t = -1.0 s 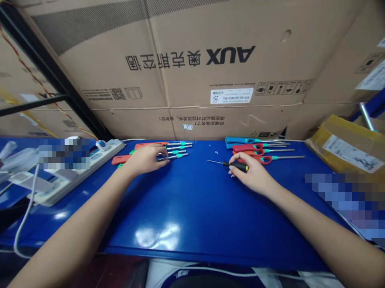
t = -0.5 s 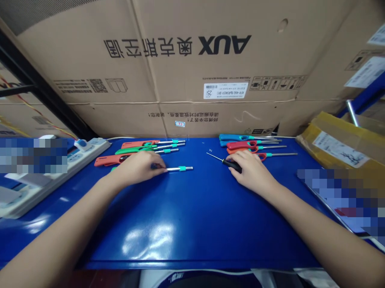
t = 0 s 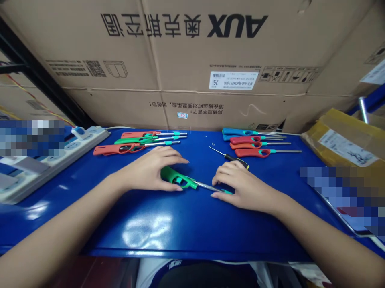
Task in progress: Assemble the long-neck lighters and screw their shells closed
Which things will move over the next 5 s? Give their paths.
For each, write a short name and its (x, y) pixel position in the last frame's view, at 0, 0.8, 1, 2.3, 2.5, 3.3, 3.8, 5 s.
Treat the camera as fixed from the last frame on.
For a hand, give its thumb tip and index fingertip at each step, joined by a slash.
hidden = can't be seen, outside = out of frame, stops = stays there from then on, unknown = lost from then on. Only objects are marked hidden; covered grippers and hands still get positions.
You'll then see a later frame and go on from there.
green lighter shell half: (179, 178) (204, 183) (206, 181) (206, 188) (208, 189) (210, 202) stops
metal lighter neck with wired igniter: (214, 189) hidden hidden hidden (262, 180) (269, 183) (263, 184) (269, 183)
clear gas tank: hidden hidden hidden (200, 174) (199, 173) (197, 175) (197, 176) (197, 187)
teal plastic trigger: (179, 181) (213, 186) (215, 184) hidden hidden hidden hidden hidden
left hand: (183, 190)/(190, 165) (194, 188)/(198, 178) (196, 189)/(198, 176) (196, 198)/(200, 191) (196, 198)/(201, 193) (198, 179)/(200, 173) (200, 180)/(200, 177) (196, 191)/(198, 188)
right hand: (214, 195)/(215, 188) (220, 194)/(216, 185) (224, 190)/(218, 183) (219, 181)/(216, 183) (217, 181)/(213, 178) (215, 179)/(215, 178) (214, 180)/(216, 179) (216, 188)/(219, 193)

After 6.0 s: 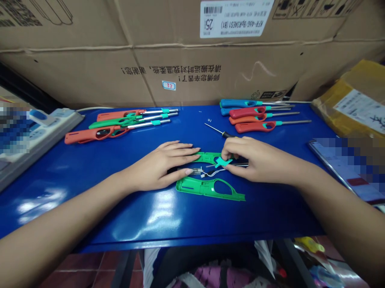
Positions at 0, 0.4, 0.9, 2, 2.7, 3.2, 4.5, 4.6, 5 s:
green lighter shell half: (208, 188) (208, 188) (208, 188) (208, 188) (208, 188) (204, 188) (200, 180) stops
green lighter shell half: (208, 158) (206, 153) (205, 148) stops
metal lighter neck with wired igniter: (244, 165) (244, 165) hidden hidden (243, 166) (256, 162) (251, 170) (253, 169) (247, 165)
clear gas tank: (194, 171) (194, 171) (188, 167) (187, 168) (188, 165) (197, 163) stops
left hand: (191, 173)/(204, 159) (184, 161)/(198, 154) (190, 170)/(188, 167) (186, 169)/(190, 167) (186, 171)/(198, 157) (189, 197)/(193, 174) (199, 183)/(203, 168) (201, 175)/(205, 171) (203, 171)/(203, 168)
right hand: (226, 165)/(226, 164) (227, 168)/(232, 166) (226, 161)/(226, 162) (227, 162)/(228, 162) (238, 163)/(238, 168) (250, 169)/(246, 164) (233, 175)/(238, 173) (233, 173)/(238, 170) (228, 172)/(226, 165)

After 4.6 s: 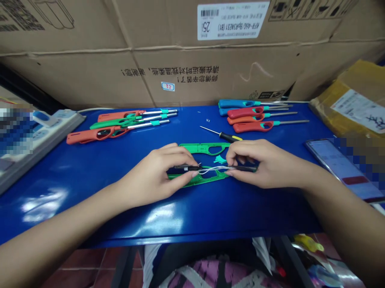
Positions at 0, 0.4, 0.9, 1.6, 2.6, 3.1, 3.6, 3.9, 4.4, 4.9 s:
metal lighter neck with wired igniter: (247, 168) (242, 164) (236, 167) (240, 164) (243, 165) (243, 167) (244, 168) (244, 169) (237, 170) (233, 171)
left hand: (198, 174)/(202, 170) (200, 171)/(200, 167) (199, 169)/(201, 166) (197, 166)/(198, 162) (195, 175)/(201, 172) (197, 182)/(204, 168) (197, 181)/(203, 170) (197, 182)/(203, 173) (198, 183)/(200, 175) (197, 176)/(199, 174)
right hand: (229, 173)/(234, 169) (224, 171)/(222, 165) (222, 172)/(222, 171) (228, 170)/(226, 168) (232, 167)/(223, 169) (231, 170)/(224, 174) (230, 173)/(225, 175) (227, 173)/(231, 179) (222, 176)/(216, 171) (216, 181)/(210, 176)

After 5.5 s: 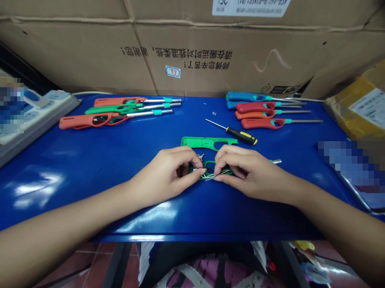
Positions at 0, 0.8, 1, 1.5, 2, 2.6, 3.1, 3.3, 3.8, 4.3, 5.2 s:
teal plastic trigger: (226, 156) (226, 156) (226, 156) (216, 174) (217, 169) (214, 169) (213, 169) (212, 167) (213, 165) (216, 168) (220, 167)
right hand: (217, 178)/(215, 177) (232, 157)/(230, 158) (235, 158)/(237, 156) (231, 176)/(231, 180) (229, 170)/(230, 174) (226, 172)/(227, 175) (226, 170)/(227, 175) (225, 169)/(226, 172) (227, 166)/(223, 166) (224, 172)/(220, 167) (226, 177)/(220, 168)

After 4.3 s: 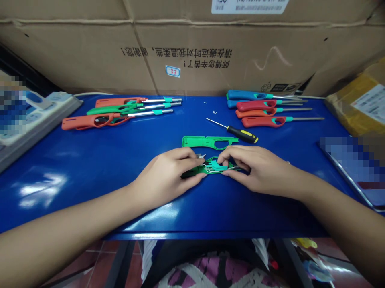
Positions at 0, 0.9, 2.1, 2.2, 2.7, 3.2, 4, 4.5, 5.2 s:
metal lighter neck with wired igniter: hidden hidden (266, 185) (265, 185) (273, 188) hidden hidden (280, 197) (272, 203)
left hand: (205, 174)/(206, 165) (203, 171)/(205, 169) (203, 170)/(204, 168) (202, 171)/(203, 168) (200, 166)/(199, 165) (198, 166)/(197, 167) (200, 166)/(197, 168) (203, 178)/(206, 168) (203, 178)/(208, 166)
right hand: (225, 171)/(221, 166) (227, 176)/(222, 167) (230, 166)/(232, 164) (231, 166)/(234, 166) (229, 164)/(233, 167) (230, 166)/(230, 169) (227, 168)/(227, 174) (226, 172)/(229, 178) (227, 173)/(231, 179)

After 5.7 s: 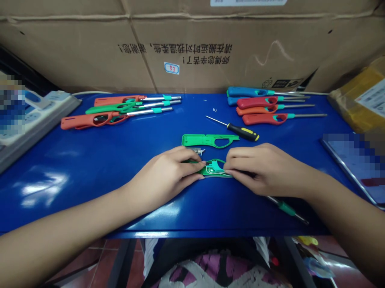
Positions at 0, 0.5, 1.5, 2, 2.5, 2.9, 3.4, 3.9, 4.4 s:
metal lighter neck with wired igniter: (273, 200) (276, 199) (278, 196) (279, 200) (264, 205) (263, 203) (264, 202) (273, 202) (271, 201)
left hand: (202, 176)/(208, 168) (204, 177)/(210, 162) (201, 177)/(219, 164) (201, 177)/(219, 166) (200, 177)/(219, 168) (201, 177)/(219, 168) (201, 169)/(206, 165) (204, 181)/(208, 170) (200, 181)/(206, 169)
right hand: (231, 171)/(231, 177) (230, 170)/(230, 175) (229, 177)/(233, 174) (234, 177)/(230, 180) (225, 170)/(224, 171) (221, 170)/(224, 173) (227, 171)/(226, 176) (231, 171)/(231, 178) (227, 168)/(226, 176)

